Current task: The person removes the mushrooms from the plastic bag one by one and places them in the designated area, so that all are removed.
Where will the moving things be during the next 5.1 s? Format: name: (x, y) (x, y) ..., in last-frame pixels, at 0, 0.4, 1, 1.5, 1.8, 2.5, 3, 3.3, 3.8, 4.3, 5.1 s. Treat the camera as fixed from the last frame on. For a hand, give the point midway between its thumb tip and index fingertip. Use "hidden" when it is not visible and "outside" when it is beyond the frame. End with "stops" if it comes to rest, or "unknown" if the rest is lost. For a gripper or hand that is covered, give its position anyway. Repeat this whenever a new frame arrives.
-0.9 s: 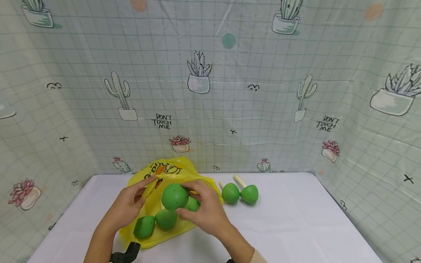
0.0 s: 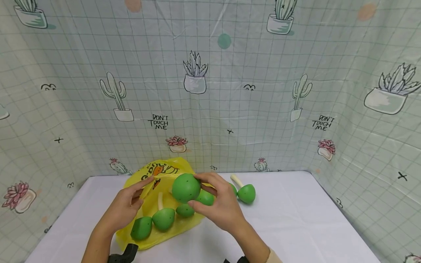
green toy mushroom with white stem: (186, 188) (202, 177) (236, 166) (257, 166) (261, 171) (263, 181) (268, 187) (269, 190) (266, 192) stops
right hand: (193, 188) (209, 178) (241, 167) (262, 167) (265, 171) (267, 180) (273, 188) (274, 191) (271, 193) stops

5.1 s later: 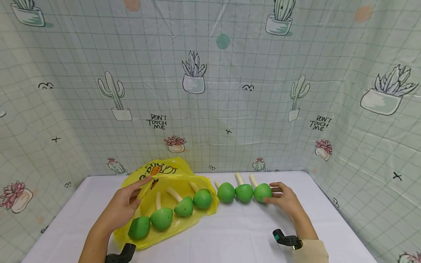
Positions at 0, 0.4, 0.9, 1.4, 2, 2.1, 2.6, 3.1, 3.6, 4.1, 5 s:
right hand: (267, 190) (268, 186) (271, 180) (266, 176) (251, 177) (249, 177) (235, 181) (224, 185) (211, 190) (196, 196) (189, 201)

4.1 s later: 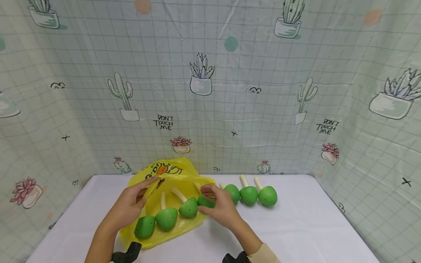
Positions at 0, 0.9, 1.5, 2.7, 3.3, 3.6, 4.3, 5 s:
green toy mushroom with white stem: (187, 207) (187, 207) (187, 207) (186, 206) (185, 204) (184, 203) (186, 202) (199, 195)
right hand: (201, 197) (194, 202) (193, 202) (192, 205) (191, 203) (190, 202) (193, 199) (206, 194)

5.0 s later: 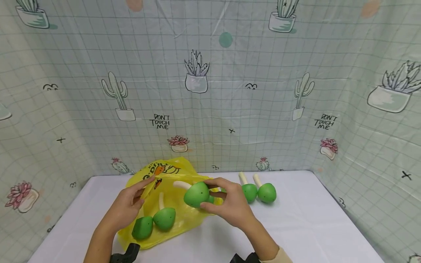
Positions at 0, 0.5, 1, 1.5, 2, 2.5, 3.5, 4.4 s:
green toy mushroom with white stem: (196, 194) (226, 176) (261, 167) (275, 170) (281, 176) (285, 182) (285, 191) (286, 194)
right hand: (204, 193) (235, 177) (268, 167) (282, 169) (287, 175) (290, 181) (291, 188) (288, 187)

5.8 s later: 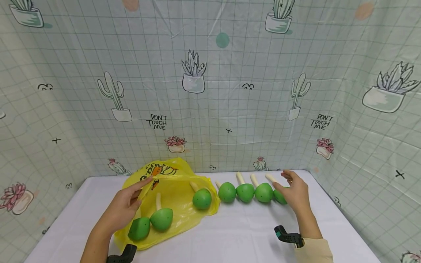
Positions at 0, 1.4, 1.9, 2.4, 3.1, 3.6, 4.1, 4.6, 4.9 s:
right hand: (279, 175) (222, 178) (197, 185) (181, 196) (169, 207) (168, 213) (166, 216) stops

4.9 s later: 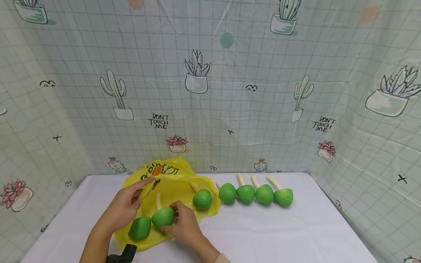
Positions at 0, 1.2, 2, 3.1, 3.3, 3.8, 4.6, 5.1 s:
green toy mushroom with white stem: (162, 217) (163, 208) (168, 204) (181, 194) (192, 186) (210, 178) (222, 173) (229, 178)
right hand: (167, 217) (169, 207) (173, 202) (189, 193) (199, 186) (216, 178) (228, 173) (235, 178)

